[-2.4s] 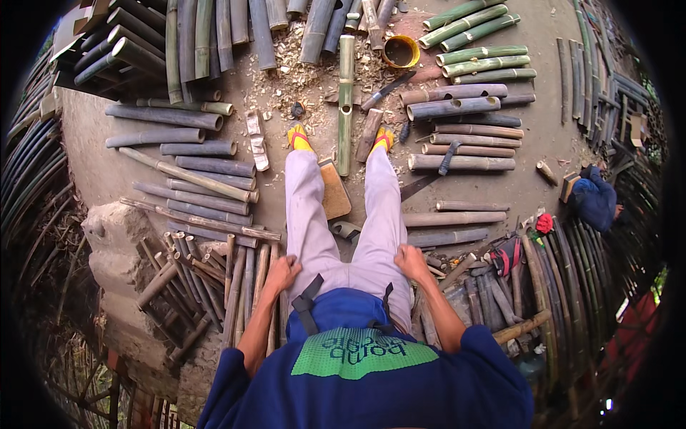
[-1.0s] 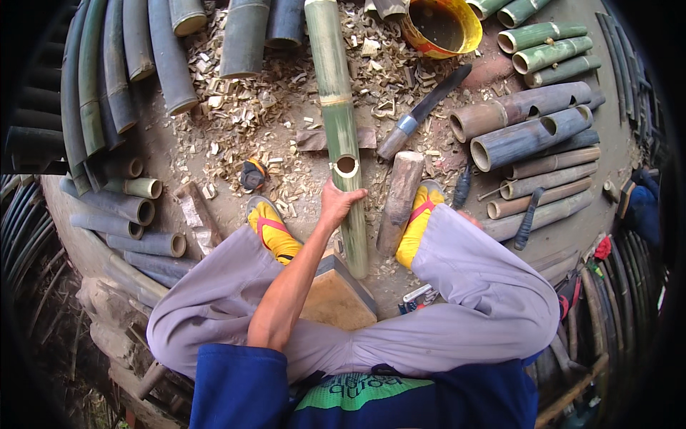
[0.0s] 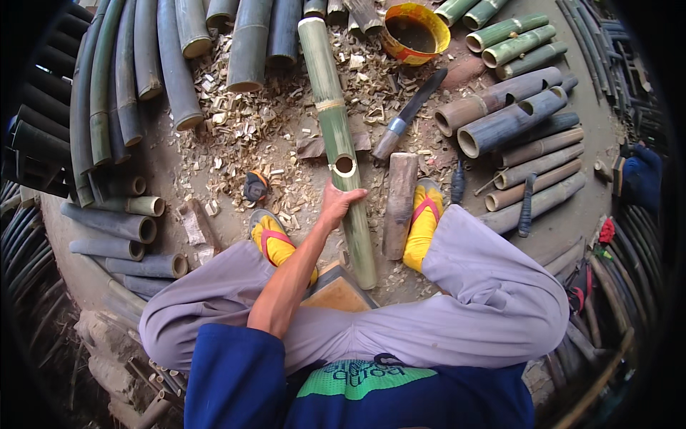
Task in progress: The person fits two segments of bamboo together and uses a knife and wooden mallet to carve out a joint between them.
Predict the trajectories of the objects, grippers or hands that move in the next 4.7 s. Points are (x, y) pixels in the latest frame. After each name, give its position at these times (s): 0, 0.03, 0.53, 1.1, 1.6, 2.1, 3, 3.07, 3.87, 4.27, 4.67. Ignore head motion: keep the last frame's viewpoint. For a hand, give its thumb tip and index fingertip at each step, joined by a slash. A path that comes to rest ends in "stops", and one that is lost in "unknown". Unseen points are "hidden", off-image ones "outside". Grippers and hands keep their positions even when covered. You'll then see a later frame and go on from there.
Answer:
green bamboo segment with round hole: (339, 145) (339, 148) (340, 150) (347, 151) (349, 152) (350, 150) (350, 153) (348, 151) (343, 154) (334, 157) (346, 158)
left hand: (367, 196)/(350, 181) (367, 193)/(351, 179) (365, 187)/(347, 181) (365, 187)/(345, 182) (368, 188)/(345, 185) (371, 185)/(347, 183) (367, 188)/(343, 187) (366, 188)/(343, 187) (319, 169)/(319, 145) (310, 159)/(312, 137) (318, 161)/(322, 140)
right hand: (413, 295)/(419, 285) (413, 294)/(418, 284) (395, 283)/(401, 270) (388, 280)/(397, 270) (399, 287)/(407, 277) (404, 288)/(412, 279) (396, 253)/(401, 241) (393, 246)/(398, 234) (362, 218)/(374, 203) (368, 284)/(383, 266) (365, 286)/(381, 269)

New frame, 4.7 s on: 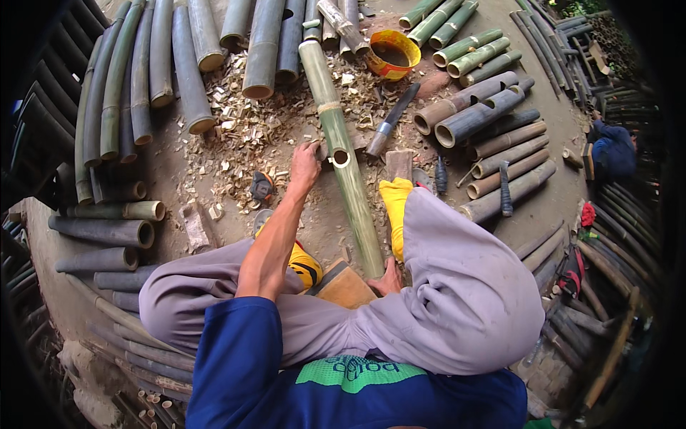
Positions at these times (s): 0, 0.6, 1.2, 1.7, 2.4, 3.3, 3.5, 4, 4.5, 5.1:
carving knife with black wrapped handle: (505, 189) (505, 189) (505, 189) (505, 189) (505, 189) (503, 182) (502, 184) (512, 193) (499, 158) (448, 80)
left hand: (315, 161)/(317, 142) (315, 155)/(316, 137) (282, 72)/(289, 59) (240, 119)/(248, 108) (300, 145)/(292, 137) (319, 127)/(305, 118) (275, 129)/(269, 109) (141, 397)/(119, 390) (258, 373)/(251, 384) (280, 242)/(270, 225)
right hand: (368, 282)/(380, 265) (367, 281)/(378, 260) (401, 259)/(409, 246) (397, 235)/(403, 226) (438, 204)/(440, 199) (498, 205)/(509, 197) (495, 201)/(506, 198) (495, 197)/(499, 199) (473, 162)/(478, 160) (438, 91)/(442, 78)

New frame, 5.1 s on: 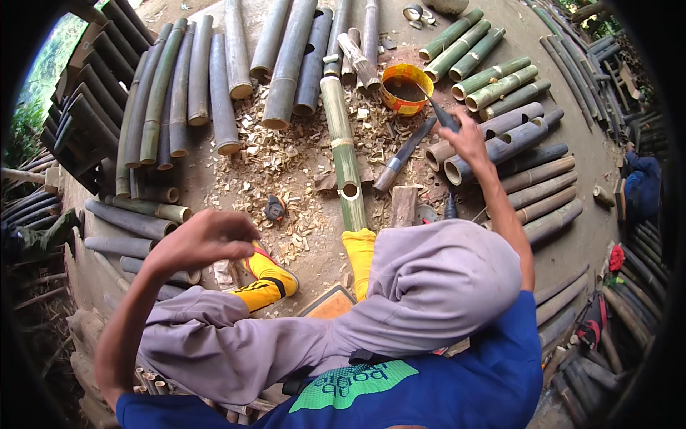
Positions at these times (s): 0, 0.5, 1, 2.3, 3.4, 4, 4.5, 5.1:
carving knife with black wrapped handle: (442, 114) (411, 92) (384, 154) (356, 200) (348, 202) (358, 144) (363, 155) (340, 162)
left hand: (248, 258)/(248, 244) (342, 201)/(332, 206) (348, 157)/(343, 157) (362, 219)/(369, 228) (362, 221)/(367, 231) (347, 195)/(358, 187) (353, 193)/(365, 190) (351, 237)/(343, 227)
right hand: (439, 126)/(446, 112) (425, 107)/(428, 91) (395, 197)/(395, 179) (365, 248)/(364, 221) (365, 245)/(365, 230) (366, 192)/(365, 188) (371, 196)/(368, 188) (359, 199)/(351, 180)

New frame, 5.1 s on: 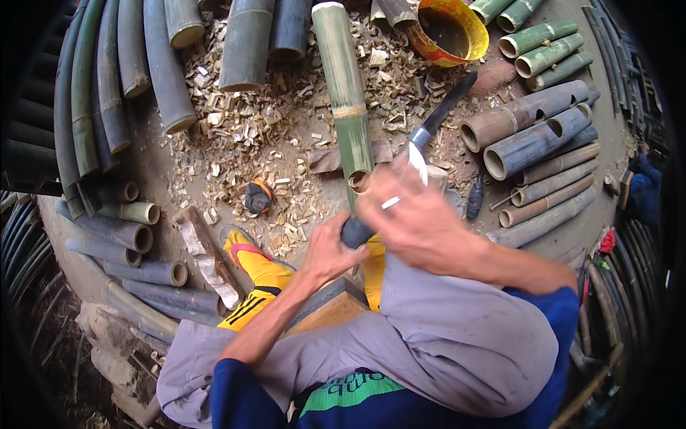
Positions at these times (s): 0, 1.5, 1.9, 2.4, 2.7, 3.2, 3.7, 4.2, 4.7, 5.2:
carving knife with black wrapped handle: (375, 209) (302, 200) (302, 198) (348, 261) (308, 226) (331, 171) (300, 210) (301, 198) (350, 263) (302, 190)
left hand: (367, 245)/(354, 224) (268, 195)/(275, 184) (270, 202)/(274, 185) (352, 275)/(339, 258) (300, 249)/(290, 232) (294, 158)/(297, 154) (288, 235)/(283, 216) (272, 203)/(275, 187) (358, 275)/(345, 261) (273, 198)/(275, 183)
right hand: (388, 224)/(378, 195) (309, 214)/(299, 187) (310, 212)/(298, 187) (352, 252)/(356, 251) (317, 222)/(304, 219) (334, 181)/(330, 162) (317, 211)/(306, 203) (316, 208)/(305, 187) (359, 252)/(362, 248) (321, 198)/(308, 180)

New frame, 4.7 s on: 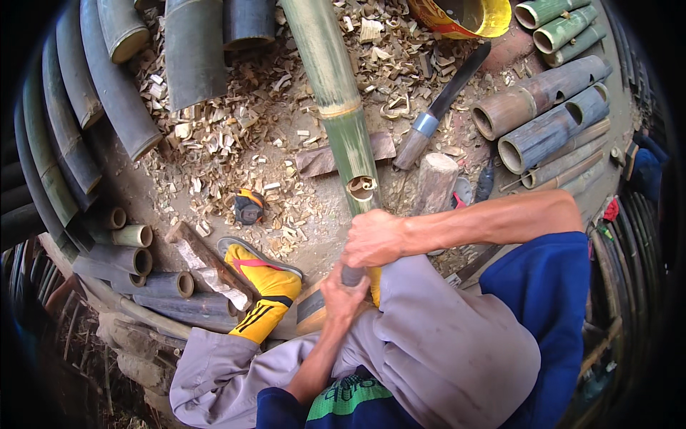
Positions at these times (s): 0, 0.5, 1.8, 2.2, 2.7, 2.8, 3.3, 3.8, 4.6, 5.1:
carving knife with black wrapped handle: (355, 262) (295, 201) (413, 208) (401, 186) (410, 208) (399, 220) (453, 234) (553, 170) (551, 212) (551, 212)
short brown bamboo tube: hidden hidden outside outside outside outside outside outside outside (356, 206)
left hand: (364, 272)/(349, 257) (263, 214)/(263, 199) (402, 188)/(409, 196) (384, 176)/(405, 157) (400, 194)/(414, 199) (391, 201)/(401, 213) (391, 246)/(394, 225) (305, 202)/(303, 191) (339, 153)/(336, 136) (369, 188)/(353, 147)
right hand: (364, 252)/(367, 248) (317, 207)/(300, 191) (417, 222)/(412, 189) (414, 176)/(402, 162) (422, 217)/(405, 197) (403, 232)/(396, 208) (444, 228)/(456, 207) (539, 169)/(548, 169) outside (384, 215)/(397, 172)

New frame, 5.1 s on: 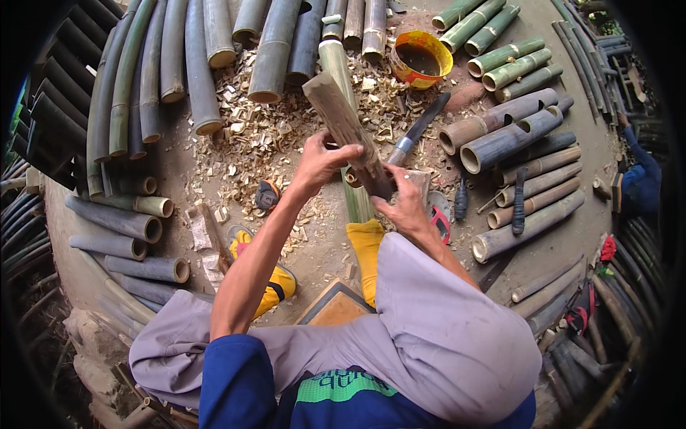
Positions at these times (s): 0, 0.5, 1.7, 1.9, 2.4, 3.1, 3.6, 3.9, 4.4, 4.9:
green bamboo segment with round hole: (352, 177) (352, 177) (352, 177) (352, 177) (352, 177) (352, 177) (352, 177) (352, 177) (352, 177) (356, 163)
short brown bamboo tube: (349, 134) (361, 163) (372, 183) (380, 182) (396, 182) (399, 180) (391, 182) (391, 181) (372, 186) (360, 137)
wooden log mallet: (417, 191) (417, 191) (417, 191) (420, 200) (427, 223) (567, 221) (585, 254) (468, 199) (391, 228) hidden
left hand: (359, 151)/(352, 136) (361, 185)/(355, 156) (369, 199)/(366, 164) (375, 194)/(370, 158) (432, 180)/(423, 150) (437, 178)/(432, 150) (435, 182)/(429, 152) (419, 183)/(413, 150) (394, 191)/(387, 161) (353, 125)/(350, 128)
right hand: (372, 198)/(381, 164) (384, 148)/(375, 131) (371, 168)/(365, 142) (355, 169)/(366, 164) (411, 225)/(424, 203) (511, 273)/(541, 208) (524, 282)/(546, 230) (442, 261)/(482, 218) (419, 241)/(432, 214) (377, 203)/(369, 184)

